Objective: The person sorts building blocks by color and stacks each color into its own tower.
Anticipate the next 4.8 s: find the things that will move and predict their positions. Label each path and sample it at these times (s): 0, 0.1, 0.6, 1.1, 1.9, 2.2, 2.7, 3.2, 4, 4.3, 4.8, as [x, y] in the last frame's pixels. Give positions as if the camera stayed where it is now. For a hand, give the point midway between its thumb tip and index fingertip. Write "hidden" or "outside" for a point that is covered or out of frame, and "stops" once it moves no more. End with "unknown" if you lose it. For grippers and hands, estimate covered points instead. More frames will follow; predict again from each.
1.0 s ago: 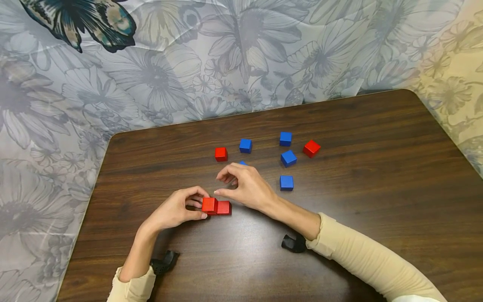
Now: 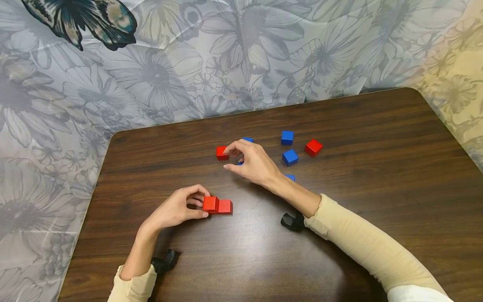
right hand: [231, 161] [231, 158] [229, 152] stops

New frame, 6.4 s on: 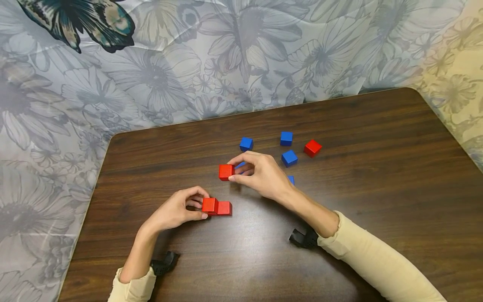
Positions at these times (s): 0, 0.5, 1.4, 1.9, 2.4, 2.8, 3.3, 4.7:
red cube block: [226, 172] [226, 183] [223, 197] [222, 201] [221, 202] stops
right hand: [235, 173] [235, 184] [232, 199] [230, 202] stops

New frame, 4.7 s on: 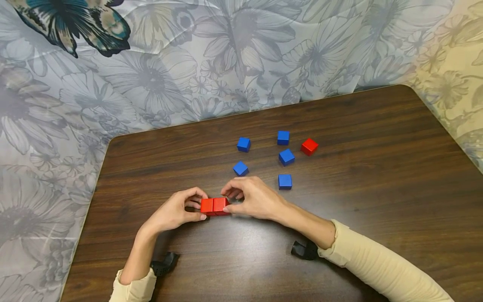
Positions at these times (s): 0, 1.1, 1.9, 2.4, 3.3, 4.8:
right hand: [229, 203] [249, 177] [268, 167] [282, 159] [306, 151] [318, 145]

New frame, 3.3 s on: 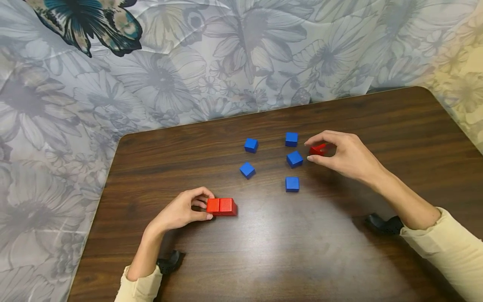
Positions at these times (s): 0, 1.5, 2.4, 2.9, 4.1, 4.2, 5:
red cube block: [318, 150] [318, 149] [316, 150] [314, 147] [296, 154] [293, 154] [279, 159]
right hand: [315, 153] [327, 147] [326, 150] [325, 147] [307, 155] [305, 156] [292, 160]

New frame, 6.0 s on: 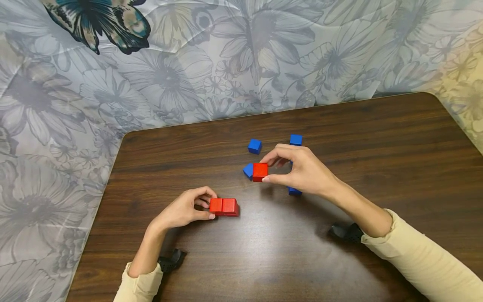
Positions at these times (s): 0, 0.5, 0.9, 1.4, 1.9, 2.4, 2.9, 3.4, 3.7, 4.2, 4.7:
red cube block: [260, 172] [249, 177] [241, 181] [232, 186] [226, 193] [220, 200] stops
right hand: [270, 174] [259, 179] [251, 182] [240, 189] [234, 196] [228, 202] [227, 206] [227, 206] [227, 206] [236, 200] [248, 192]

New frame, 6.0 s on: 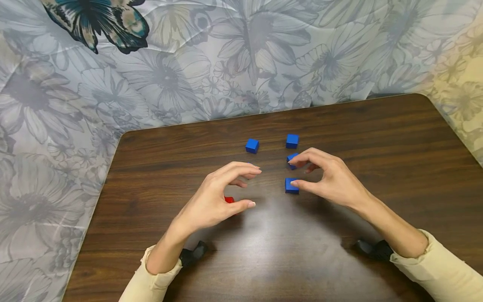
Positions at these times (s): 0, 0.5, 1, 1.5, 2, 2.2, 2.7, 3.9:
left hand: [264, 190] [282, 191] [294, 188] [300, 187] [298, 185] stops
right hand: [298, 176] [309, 175] [313, 177] [313, 177] [309, 180] [307, 183] [304, 185] [305, 186]

